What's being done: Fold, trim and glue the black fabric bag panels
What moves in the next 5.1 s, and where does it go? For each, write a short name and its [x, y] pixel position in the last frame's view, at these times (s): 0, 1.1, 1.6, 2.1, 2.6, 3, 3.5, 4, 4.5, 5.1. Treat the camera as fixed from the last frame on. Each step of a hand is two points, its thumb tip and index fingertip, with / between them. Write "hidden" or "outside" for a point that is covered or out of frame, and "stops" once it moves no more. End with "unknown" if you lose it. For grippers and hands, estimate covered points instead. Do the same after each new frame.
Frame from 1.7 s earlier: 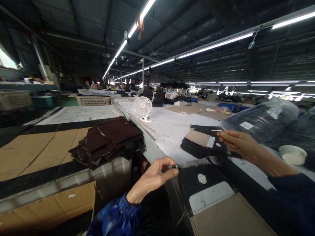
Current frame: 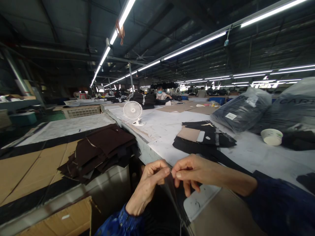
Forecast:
black fabric bag panel with beige pocket: [213, 206] [215, 208] [208, 208] [206, 208] [194, 216] [199, 205] [199, 205] [200, 205] [198, 203] [202, 202]
black fabric strip: hidden [298, 201] [295, 200] [261, 204] [206, 211] [168, 229] [163, 231] [163, 230] [163, 228] [166, 228]
left hand: [170, 167]/[165, 177] [169, 182]/[166, 179] [163, 189]/[161, 188] [161, 190]/[160, 188] [162, 185]/[155, 194] [154, 182]/[146, 203] [152, 181]/[147, 204] [146, 177]/[157, 196] [145, 177]/[156, 197] [159, 203]/[156, 202]
right hand: [175, 176]/[176, 180] [271, 172]/[267, 175] [259, 169]/[264, 174] unknown

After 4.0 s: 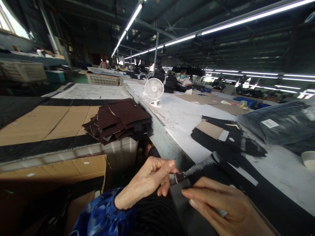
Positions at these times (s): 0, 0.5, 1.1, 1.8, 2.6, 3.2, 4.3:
black fabric bag panel with beige pocket: [245, 211] [243, 208] [243, 207] [225, 222] [232, 219] [230, 216] [249, 221]
black fabric strip: [186, 213] [187, 211] [190, 213] [191, 212] [201, 209] [197, 205] [198, 209]
left hand: [177, 159]/[179, 179] [175, 159]/[178, 180] [189, 189]/[177, 185] [179, 181]/[179, 184] [192, 185]/[179, 172] [186, 172]/[173, 180] [196, 183]/[190, 169]
right hand: [191, 198]/[177, 198] [188, 194]/[176, 189] [187, 193]/[176, 191] [192, 177]/[185, 168] [195, 172]/[189, 166] [197, 169]/[192, 168] [199, 184]/[189, 165]

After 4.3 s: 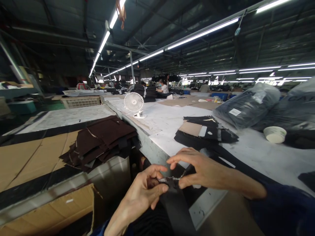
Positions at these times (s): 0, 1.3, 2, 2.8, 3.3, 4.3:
black fabric bag panel with beige pocket: [219, 206] [196, 194] [190, 183] [172, 199] [177, 177] [171, 198]
black fabric strip: [178, 211] [159, 194] [164, 187] [155, 183] [148, 180] hidden
black fabric strip: hidden hidden hidden [240, 166] [242, 167] [190, 192]
left hand: [174, 185]/[171, 173] [121, 154]/[128, 151] [167, 137]/[165, 131] [173, 160]/[171, 168] [166, 134]/[163, 144] [161, 147]/[160, 161]
right hand: [179, 185]/[167, 170] [207, 147]/[199, 147] [205, 144]/[196, 142] [218, 150]/[217, 146] [221, 151]/[224, 149] [179, 171]/[171, 172]

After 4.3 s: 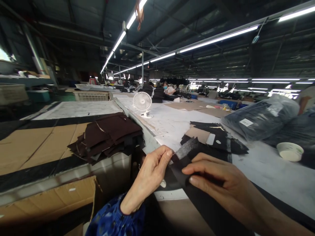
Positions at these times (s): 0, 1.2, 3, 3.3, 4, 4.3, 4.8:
black fabric bag panel with beige pocket: [180, 203] [178, 202] [199, 201] [192, 127] [177, 137] [176, 138] [175, 140]
black fabric strip: hidden hidden [161, 202] [187, 106] [161, 133] [160, 134] [159, 136]
black fabric strip: [202, 200] [199, 197] [219, 200] [194, 175] [195, 145] [192, 150] [193, 164]
left hand: [172, 149]/[168, 164] [164, 145]/[173, 158] [203, 157]/[191, 165] [163, 111]/[169, 109] [180, 150]/[182, 146] [182, 153]/[183, 154] [177, 164]/[181, 155]

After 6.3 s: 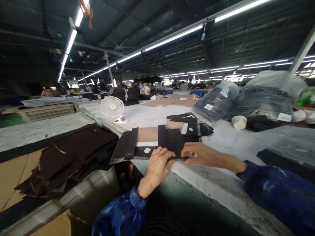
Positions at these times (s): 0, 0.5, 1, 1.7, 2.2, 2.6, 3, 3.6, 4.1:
black fabric strip: [131, 143] [134, 143] [137, 142] [138, 142] [137, 142] [137, 142] [137, 142] [139, 143] [136, 143]
left hand: [173, 161]/[175, 157] [176, 153]/[176, 157] [178, 153]/[175, 155] [178, 154]/[175, 156] [177, 154]/[176, 157] [178, 155]/[177, 157] [180, 154]/[179, 156] [174, 156]/[174, 155] [171, 155]/[171, 156]
right hand: [185, 160]/[184, 159] [186, 146]/[183, 147] [187, 154]/[184, 154] [182, 151]/[184, 154] [185, 155]/[184, 155] [188, 156]/[184, 152] [189, 151]/[186, 147] [185, 155]/[185, 153] [182, 155]/[185, 154]

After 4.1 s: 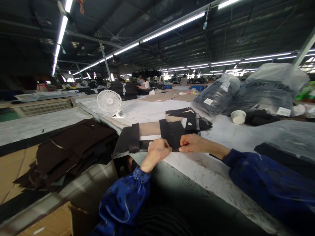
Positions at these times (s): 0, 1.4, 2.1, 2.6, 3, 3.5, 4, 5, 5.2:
black fabric bag panel with beige pocket: [150, 136] [156, 136] [155, 136] [155, 135] [155, 135] [160, 133] stops
black fabric strip: [134, 138] [140, 138] [141, 138] [141, 138] [142, 137] [146, 132] [146, 135] [144, 131] [144, 131]
black fabric strip: [165, 130] [170, 129] [171, 132] [170, 132] [171, 132] [175, 129] [176, 129] [173, 127] [172, 126]
left hand: [170, 149]/[169, 150] [177, 148]/[177, 150] [174, 151]/[174, 151] [172, 148]/[172, 151] [173, 149]/[173, 150] [169, 142]/[171, 138] [171, 147]/[172, 149] [164, 147]/[163, 149] [163, 146]/[161, 149]
right hand: [181, 149]/[183, 148] [182, 128]/[186, 130] [179, 152]/[181, 147] [177, 151]/[180, 148] [183, 150]/[186, 147] [178, 148]/[182, 148] [177, 148]/[180, 147] [171, 147]/[176, 147] [170, 147]/[175, 147]

